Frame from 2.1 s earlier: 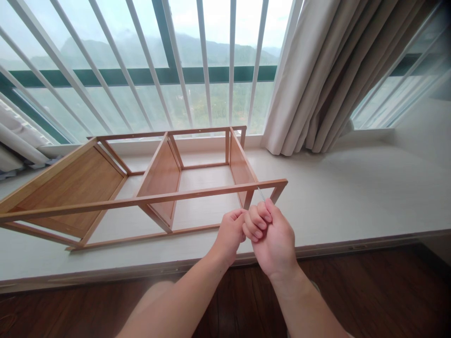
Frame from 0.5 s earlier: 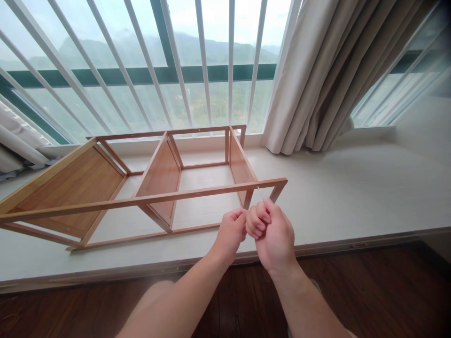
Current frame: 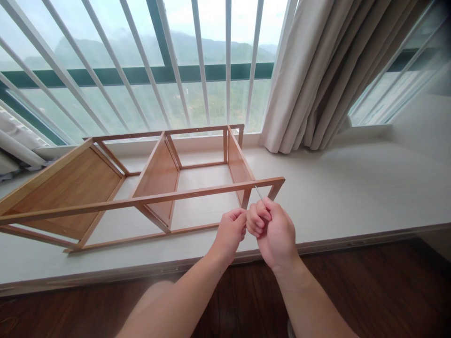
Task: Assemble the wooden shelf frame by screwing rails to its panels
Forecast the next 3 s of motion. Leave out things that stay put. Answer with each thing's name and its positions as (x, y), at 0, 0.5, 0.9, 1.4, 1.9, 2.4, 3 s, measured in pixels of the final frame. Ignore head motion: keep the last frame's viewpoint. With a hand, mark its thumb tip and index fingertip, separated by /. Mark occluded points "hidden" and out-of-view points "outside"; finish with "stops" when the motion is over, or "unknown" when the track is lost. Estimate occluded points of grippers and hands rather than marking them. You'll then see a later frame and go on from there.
left hand: (250, 215)/(250, 224) (250, 217)/(253, 224) (250, 217)/(252, 222) (253, 215)/(251, 224) (252, 214)/(251, 224) (244, 206)/(242, 205) (249, 210)/(249, 200)
right hand: (265, 198)/(268, 222) (264, 200)/(268, 222) (263, 201)/(268, 223) (265, 201)/(264, 224) (259, 199)/(263, 221) (265, 188)/(272, 213) (265, 191)/(264, 207)

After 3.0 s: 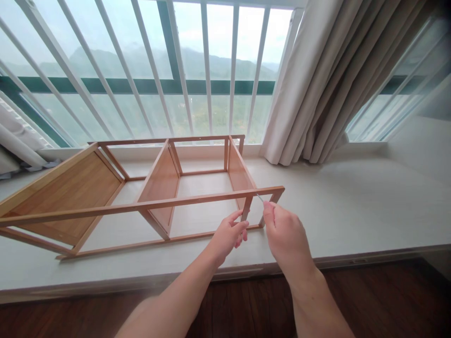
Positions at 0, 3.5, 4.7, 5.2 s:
left hand: (249, 222)/(249, 211) outside unknown

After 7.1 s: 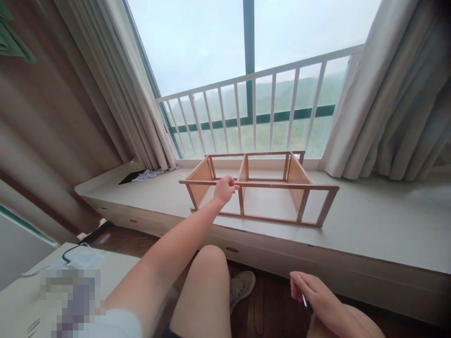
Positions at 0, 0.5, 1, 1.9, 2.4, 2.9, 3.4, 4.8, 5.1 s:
silver hex key: (304, 300) (309, 298) (312, 301) (300, 292) (298, 288) (284, 209) (267, 197) (260, 191) (260, 190)
small metal screw: (237, 185) (238, 183) (239, 182) (258, 183) stops
left hand: (238, 187)/(234, 187) (239, 185)/(236, 185) (239, 184)/(243, 179) (260, 186)/(262, 182) (257, 185)/(258, 178) (268, 205)/(276, 210) (262, 187)/(268, 194) (257, 184)/(262, 191) (257, 184)/(263, 191)
right hand: (291, 273)/(295, 298) (295, 272)/(300, 297) (299, 273)/(303, 299) (289, 266)/(294, 292) (289, 264)/(292, 288) (288, 211)/(291, 225) (265, 201)/(266, 201) (261, 198)/(260, 193) (263, 194)/(261, 196)

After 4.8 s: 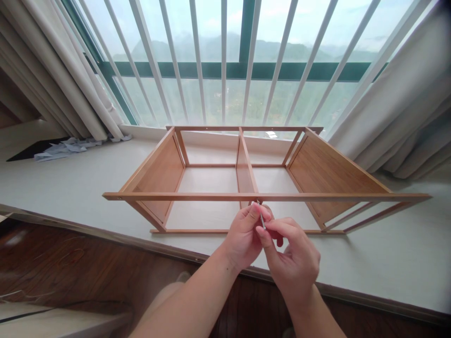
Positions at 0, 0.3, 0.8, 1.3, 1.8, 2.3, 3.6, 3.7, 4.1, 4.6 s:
right hand: (262, 233)/(265, 229) (268, 229)/(266, 234) (263, 230)/(262, 234) (264, 227)/(254, 236) (273, 231)/(267, 243) (264, 234)/(271, 228) (264, 238)/(273, 228) (265, 237)/(277, 225) (265, 235)/(278, 221) (264, 230)/(267, 229)

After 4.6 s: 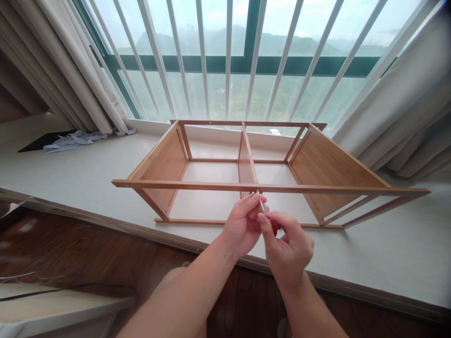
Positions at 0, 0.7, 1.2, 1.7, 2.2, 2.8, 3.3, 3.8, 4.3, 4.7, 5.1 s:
right hand: (263, 219)/(265, 217) (260, 225)/(275, 217) (262, 222)/(276, 212) (264, 219)/(270, 216) (264, 222)/(263, 224) (261, 221)/(276, 213) (262, 222)/(260, 232) (262, 222)/(279, 211) (263, 219)/(270, 214) (262, 221)/(261, 230) (260, 221)/(275, 213)

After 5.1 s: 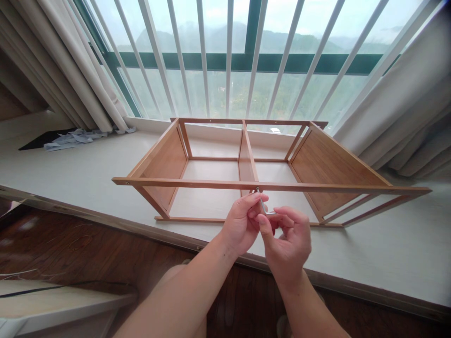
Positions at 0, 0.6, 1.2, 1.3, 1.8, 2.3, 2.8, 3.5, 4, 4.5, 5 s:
right hand: (261, 219)/(275, 212) (261, 217)/(261, 226) (263, 218)/(279, 209) (263, 217)/(279, 208) (264, 217)/(278, 209) (263, 216)/(262, 230) (260, 218)/(275, 211) (262, 216)/(262, 224) (260, 219)/(276, 212) (264, 216)/(279, 208) (261, 216)/(263, 226)

